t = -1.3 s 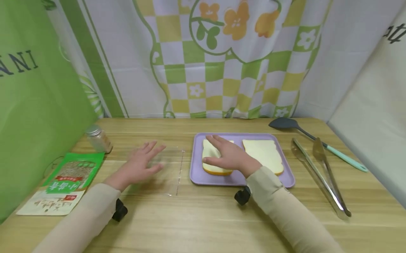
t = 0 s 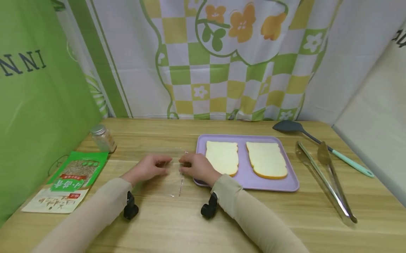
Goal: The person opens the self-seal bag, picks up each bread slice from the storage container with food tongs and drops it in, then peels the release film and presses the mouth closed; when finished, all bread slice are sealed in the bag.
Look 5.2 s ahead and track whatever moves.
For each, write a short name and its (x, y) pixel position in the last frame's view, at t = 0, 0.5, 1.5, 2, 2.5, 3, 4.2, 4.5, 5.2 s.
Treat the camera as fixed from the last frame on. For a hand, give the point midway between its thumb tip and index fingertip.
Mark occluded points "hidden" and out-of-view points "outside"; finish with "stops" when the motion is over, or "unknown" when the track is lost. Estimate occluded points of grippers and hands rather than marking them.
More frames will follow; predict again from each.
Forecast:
left hand: (174, 163) (175, 168) (167, 168) (167, 161) (159, 154) stops
right hand: (183, 165) (182, 169) (182, 169) (182, 170) (183, 170) (195, 159) (295, 152) (316, 159) (329, 169)

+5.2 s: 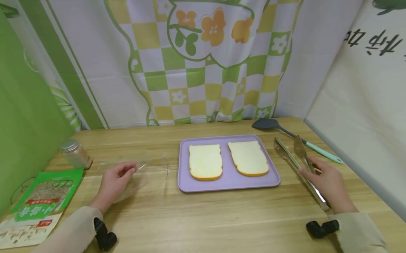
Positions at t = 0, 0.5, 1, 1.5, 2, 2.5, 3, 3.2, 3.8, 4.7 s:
metal food tongs: (303, 171) (302, 171) (301, 170) (289, 166) (266, 161) (247, 168) (242, 173) (241, 172) (237, 172) (231, 170)
white bread slice: (206, 162) (206, 162) (206, 162) (206, 162) (206, 162) (206, 162) (206, 162) (206, 162) (201, 163) (196, 158)
right hand: (304, 162) (304, 163) (302, 163) (290, 157) (268, 158) (250, 164) (244, 167) (243, 166) (240, 167) (233, 166)

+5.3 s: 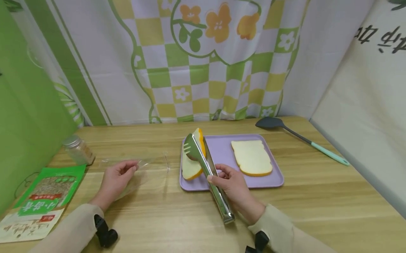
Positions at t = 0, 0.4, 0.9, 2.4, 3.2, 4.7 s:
metal food tongs: (209, 176) (205, 178) (206, 181) (249, 164) (226, 176) (205, 182)
white bread slice: (193, 154) (191, 153) (192, 153) (215, 150) (187, 167) (168, 179)
left hand: (141, 165) (142, 165) (141, 164) (145, 165) (147, 168) (155, 167)
right hand: (213, 172) (207, 173) (207, 177) (253, 160) (230, 174) (211, 179)

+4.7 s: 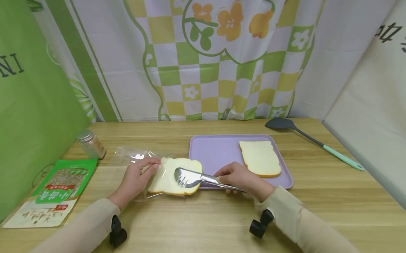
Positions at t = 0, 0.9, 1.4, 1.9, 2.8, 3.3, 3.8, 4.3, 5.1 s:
metal food tongs: (212, 181) (207, 177) (202, 180) (198, 181) (198, 178) (193, 177) (192, 178) (190, 177) (197, 174)
white bread slice: (176, 176) (171, 172) (167, 175) (164, 179) (165, 174) (162, 175) stops
right hand: (218, 179) (213, 176) (209, 177) (205, 178) (207, 177) (202, 176) (199, 176) (200, 179) (210, 176)

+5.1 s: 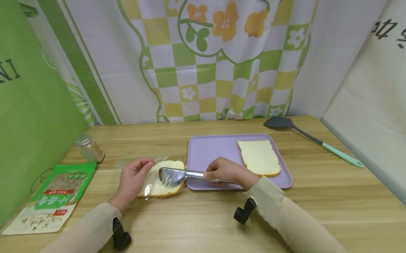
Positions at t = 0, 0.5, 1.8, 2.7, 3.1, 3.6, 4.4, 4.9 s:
white bread slice: (160, 179) (160, 177) (147, 176) (145, 173) (149, 176) (153, 172) stops
left hand: (157, 162) (160, 163) (164, 164) (160, 161) (153, 158) (159, 166) (159, 170) (156, 165)

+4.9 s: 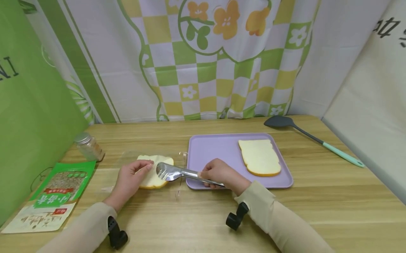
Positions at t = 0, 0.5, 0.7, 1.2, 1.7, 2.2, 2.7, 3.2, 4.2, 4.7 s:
metal food tongs: (191, 174) (187, 175) (184, 174) (183, 173) (183, 172) (184, 174) (182, 174) (183, 176) (181, 175) (179, 176)
white bread slice: (152, 171) (147, 173) (144, 174) (144, 172) (143, 172) (145, 172) (140, 171) (142, 175) (133, 174) (136, 176)
left hand: (156, 164) (155, 163) (156, 163) (156, 163) (155, 164) (151, 163) (154, 163) (151, 162) (154, 164) (147, 162)
right hand: (204, 178) (199, 178) (197, 177) (197, 175) (197, 174) (197, 175) (195, 177) (196, 178) (193, 176) (192, 178)

